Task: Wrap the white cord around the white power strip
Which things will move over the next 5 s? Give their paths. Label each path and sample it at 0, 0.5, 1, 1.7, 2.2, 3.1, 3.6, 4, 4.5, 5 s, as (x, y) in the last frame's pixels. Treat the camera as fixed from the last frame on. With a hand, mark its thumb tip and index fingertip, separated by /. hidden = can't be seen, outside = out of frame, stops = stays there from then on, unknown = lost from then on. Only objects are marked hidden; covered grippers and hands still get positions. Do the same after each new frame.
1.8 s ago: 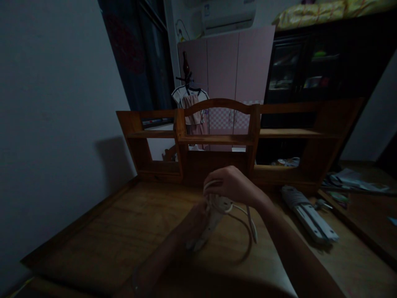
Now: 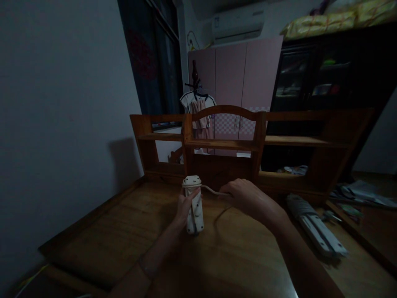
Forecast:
white power strip with cord: (194, 205) (199, 211) (206, 211) (216, 211) (200, 208) (194, 208) (211, 209) (232, 225) (215, 208) (210, 211)
left hand: (199, 190)/(199, 190) (209, 195)/(206, 190) (237, 236)/(234, 228) (228, 221)/(217, 198) (210, 196)/(206, 190) (200, 192)/(201, 197) unknown
right hand: (222, 195)/(226, 201) (215, 210)/(211, 215) (214, 216)/(220, 220) (218, 186)/(219, 194) (215, 192)/(215, 198) (231, 186)/(230, 192) (210, 215)/(214, 222) (217, 201)/(219, 202) (218, 190)/(221, 196) (222, 191)/(219, 193)

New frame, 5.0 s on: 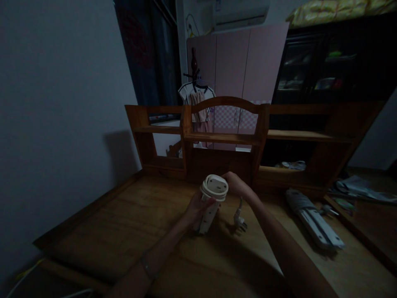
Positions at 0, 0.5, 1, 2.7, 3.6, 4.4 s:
white power strip with cord: (210, 205) (211, 205) (202, 203) (213, 226) (228, 218) (222, 211)
right hand: (221, 186)/(219, 188) (223, 184)/(221, 185) (218, 185)/(222, 193) (211, 206)/(213, 205) (221, 199)/(219, 198) (220, 193)/(224, 196)

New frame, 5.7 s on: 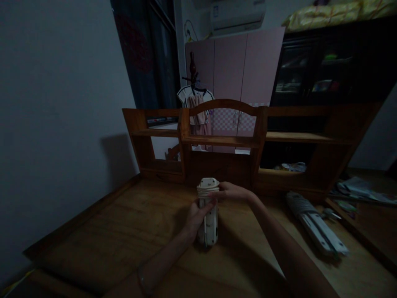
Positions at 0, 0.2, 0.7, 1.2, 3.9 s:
white power strip with cord: (208, 213) (209, 212) (215, 214) (222, 219) (286, 217)
left hand: (214, 202)/(211, 197) (215, 201)/(211, 196) (207, 198)/(211, 195) (211, 198)/(216, 194) (272, 194)/(264, 193)
right hand: (211, 196)/(212, 197) (212, 197)/(208, 192) (218, 198)/(209, 190) (219, 199)/(217, 200) (292, 227)/(290, 212)

